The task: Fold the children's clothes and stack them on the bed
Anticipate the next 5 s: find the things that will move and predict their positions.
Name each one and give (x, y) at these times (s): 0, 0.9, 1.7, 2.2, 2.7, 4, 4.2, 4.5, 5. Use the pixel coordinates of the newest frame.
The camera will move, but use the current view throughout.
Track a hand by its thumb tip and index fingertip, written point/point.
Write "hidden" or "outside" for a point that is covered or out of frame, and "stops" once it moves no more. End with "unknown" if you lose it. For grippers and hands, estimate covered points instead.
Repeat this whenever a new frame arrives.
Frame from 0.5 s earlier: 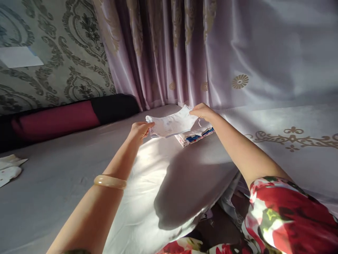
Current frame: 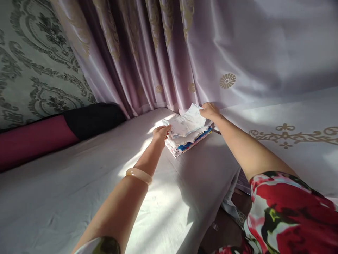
white children's garment with small dotted print: hidden hidden hidden hidden hidden hidden hidden (6, 201) (28, 189)
left hand: (173, 125)/(168, 129) (187, 134)/(182, 128) (152, 143)/(151, 137) (64, 186)/(63, 177) outside outside outside (42, 160)/(48, 161) (15, 183)/(20, 176)
right hand: (200, 111)/(202, 110) (184, 117)/(186, 117) (173, 126)/(175, 123) unknown

